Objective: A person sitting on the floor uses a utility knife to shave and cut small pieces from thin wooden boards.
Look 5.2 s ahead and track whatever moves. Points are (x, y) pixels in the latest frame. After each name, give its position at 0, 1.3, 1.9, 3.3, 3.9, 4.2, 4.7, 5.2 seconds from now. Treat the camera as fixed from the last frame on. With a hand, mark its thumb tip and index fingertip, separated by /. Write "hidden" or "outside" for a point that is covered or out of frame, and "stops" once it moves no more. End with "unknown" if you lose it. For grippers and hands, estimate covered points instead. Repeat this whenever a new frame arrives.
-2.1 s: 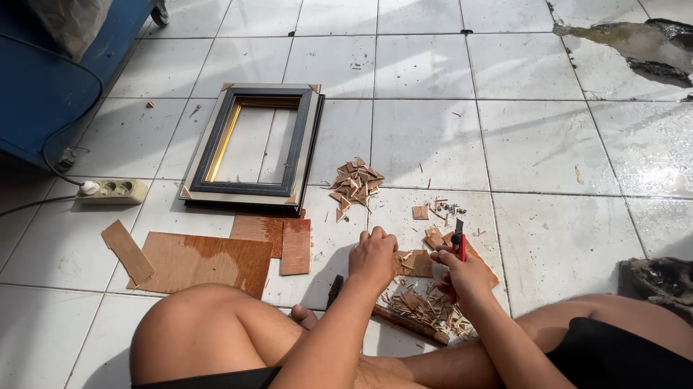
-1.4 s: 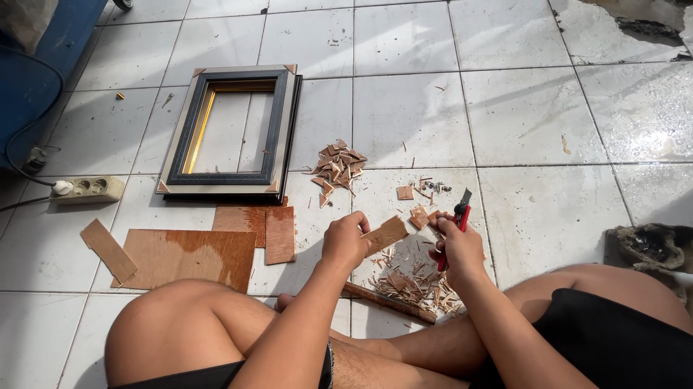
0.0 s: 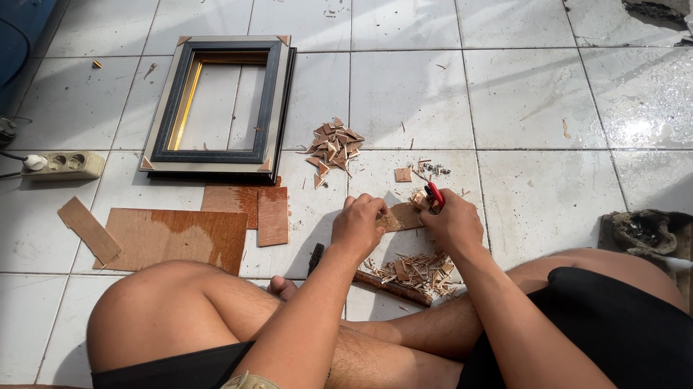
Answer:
red utility knife: (435, 196) (419, 201) (417, 206) (406, 220) (414, 245) (417, 232) stops
left hand: (379, 231)/(382, 217) (379, 231)/(381, 215) (386, 220)/(390, 216) (390, 216)/(388, 220) (388, 217)/(387, 217) (389, 220)/(388, 218) (390, 207)/(391, 203) (396, 215)/(392, 217)
right hand: (423, 216)/(432, 201) (410, 221)/(417, 202) (411, 218)/(418, 205) (405, 221)/(417, 246) (411, 248)/(428, 271) (414, 234)/(424, 255) stops

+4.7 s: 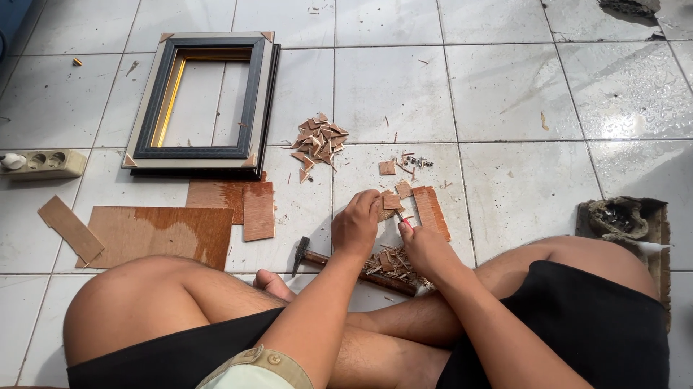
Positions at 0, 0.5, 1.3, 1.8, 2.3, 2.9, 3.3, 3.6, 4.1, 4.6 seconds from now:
red utility knife: (405, 223) (402, 222) (402, 210) (389, 209) (391, 218) (404, 225) (421, 210) (408, 211) (411, 221) (402, 218)
small square wood chip: (391, 202) (386, 201) (385, 205) (381, 205) (382, 212) (383, 206) (384, 209) (382, 219) (362, 215) (383, 220)
left hand: (375, 200)/(376, 196) (381, 209)/(378, 211) (376, 213)/(376, 211) (374, 213)/(374, 212) (376, 212)/(373, 211) (373, 211)/(381, 208) (371, 207)/(375, 203) (380, 227)/(383, 216) (358, 220)/(358, 214) (380, 219)/(380, 222)
right hand: (401, 223)/(411, 245) (400, 224)/(409, 246) (401, 212)/(404, 235) (386, 210)/(395, 233) (391, 220)/(404, 248) (403, 232)/(405, 257) (407, 216)/(410, 224) (399, 228)/(397, 232) (403, 242)/(410, 249) (393, 233)/(397, 234)

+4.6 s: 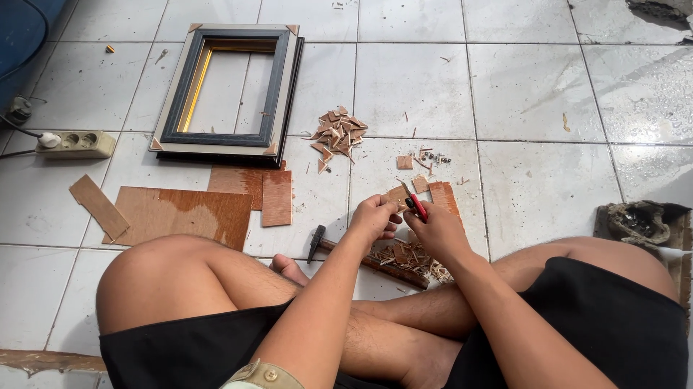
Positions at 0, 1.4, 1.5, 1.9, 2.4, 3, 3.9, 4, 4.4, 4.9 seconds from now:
red utility knife: (417, 206) (411, 216) (411, 217) (411, 216) (409, 214) (406, 213) (423, 195) (427, 192) (435, 189) (433, 189)
small square wood chip: (398, 207) (387, 205) (387, 205) (387, 205) (389, 206) (390, 206) (392, 202) (400, 200) (406, 194) (403, 194)
left hand: (396, 207)/(395, 210) (381, 201)/(385, 211) (382, 202)/(386, 210) (382, 203)/(387, 211) (380, 204)/(387, 211) (385, 207)/(389, 213) (387, 202)/(388, 211) (396, 200)/(396, 210) (413, 196)/(401, 200) (405, 199)/(401, 198)
right hand: (407, 220)/(411, 222) (404, 214)/(416, 227) (405, 216)/(413, 228) (404, 214)/(415, 226) (402, 212)/(415, 227) (402, 213)/(416, 227) (419, 196)/(414, 216) (411, 195)/(415, 209) (418, 191)/(419, 201) (413, 194)/(416, 200)

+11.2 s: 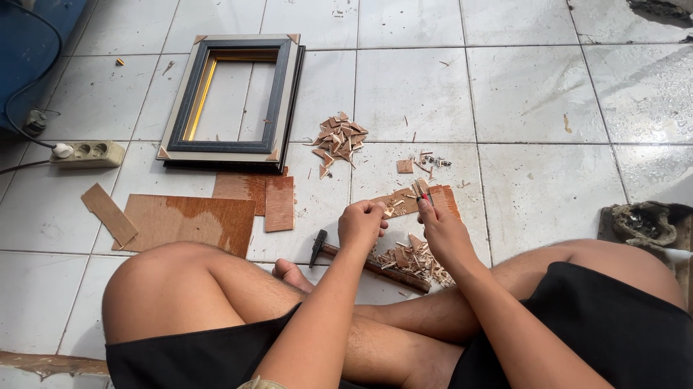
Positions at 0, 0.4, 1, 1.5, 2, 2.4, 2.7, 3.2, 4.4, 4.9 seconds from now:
red utility knife: (423, 196) (432, 199) (449, 184) (419, 222) (426, 208) (411, 221) (413, 232) (412, 234) (406, 230) (411, 235)
small square wood chip: (389, 210) hidden hidden hidden (400, 213) (393, 220) stops
left hand: (380, 208)/(385, 219) (348, 186)/(355, 186) (381, 215)/(386, 206) (381, 225)/(387, 216) (395, 214)/(396, 224) (387, 217)/(391, 226) (389, 218)/(391, 228) stops
right hand: (423, 203)/(418, 225) (433, 200)/(427, 222) (450, 188)/(438, 207) (412, 242)/(421, 242) (411, 222)/(414, 233) (409, 224)/(414, 240) (407, 232)/(419, 248) (406, 233)/(417, 252) stops

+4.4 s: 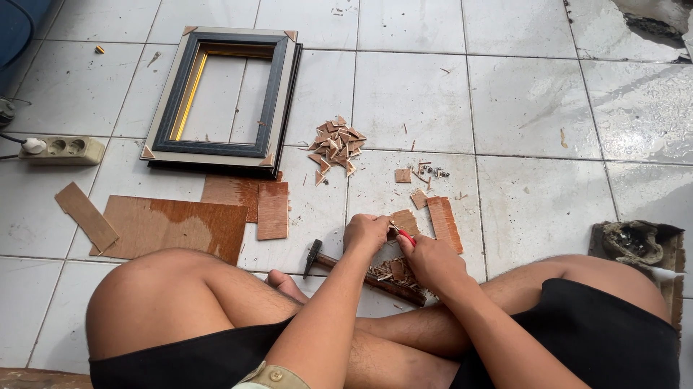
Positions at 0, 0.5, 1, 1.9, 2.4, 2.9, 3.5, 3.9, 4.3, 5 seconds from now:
red utility knife: (404, 234) (409, 240) (406, 238) (430, 216) (426, 209) (416, 214) (424, 207) (403, 221) (405, 228) (405, 228)
small square wood chip: (391, 228) (390, 225) (391, 227) (395, 216) (394, 220) (392, 223) (399, 208) (393, 213) stops
left hand: (384, 226)/(385, 235) (384, 224)/(388, 235) (389, 224)/(386, 235) (391, 216)/(393, 223) (390, 218)/(391, 226) (385, 217)/(387, 226) (394, 208)/(394, 207) (386, 217)/(389, 215) stops
right hand: (403, 237)/(415, 255) (406, 240)/(416, 259) (403, 240)/(417, 256) (417, 226)/(420, 235) (414, 220)/(412, 218) (403, 229)/(403, 221) (410, 211)/(410, 226) (407, 223)/(407, 251) (404, 228)/(415, 253) (404, 228)/(416, 254)

